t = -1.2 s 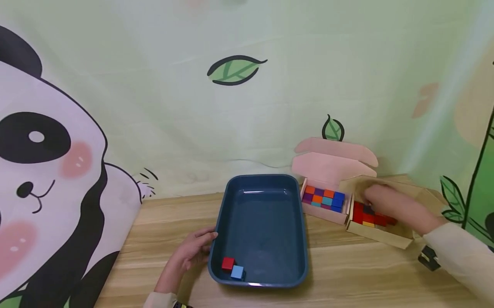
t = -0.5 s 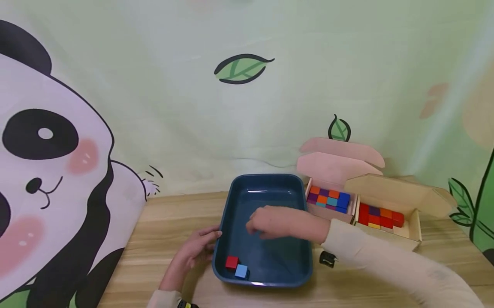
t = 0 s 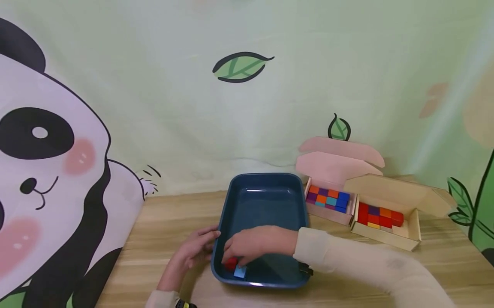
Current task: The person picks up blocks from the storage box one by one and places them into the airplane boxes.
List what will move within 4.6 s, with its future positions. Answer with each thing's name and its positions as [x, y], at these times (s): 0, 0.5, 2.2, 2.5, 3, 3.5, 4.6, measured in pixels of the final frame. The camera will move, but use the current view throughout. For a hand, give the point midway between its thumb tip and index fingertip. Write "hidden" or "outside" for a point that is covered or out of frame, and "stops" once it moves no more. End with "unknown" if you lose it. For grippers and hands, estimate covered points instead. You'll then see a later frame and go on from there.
red block: [230, 264] [229, 266] [365, 205] [387, 209] hidden hidden [400, 225]
right hand: [231, 258] [230, 262] [348, 209] [371, 211] unknown

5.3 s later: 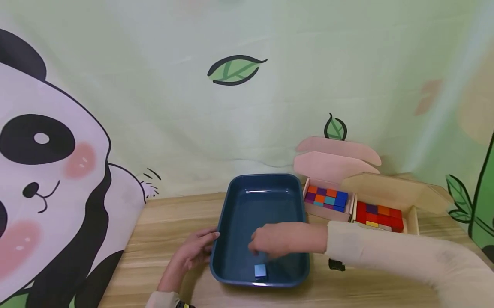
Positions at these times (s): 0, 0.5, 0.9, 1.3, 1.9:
light blue block: [260, 270] [259, 274] [264, 264] [280, 241] [321, 216]
right hand: [258, 248] [254, 269] [260, 257] [274, 238] [308, 215]

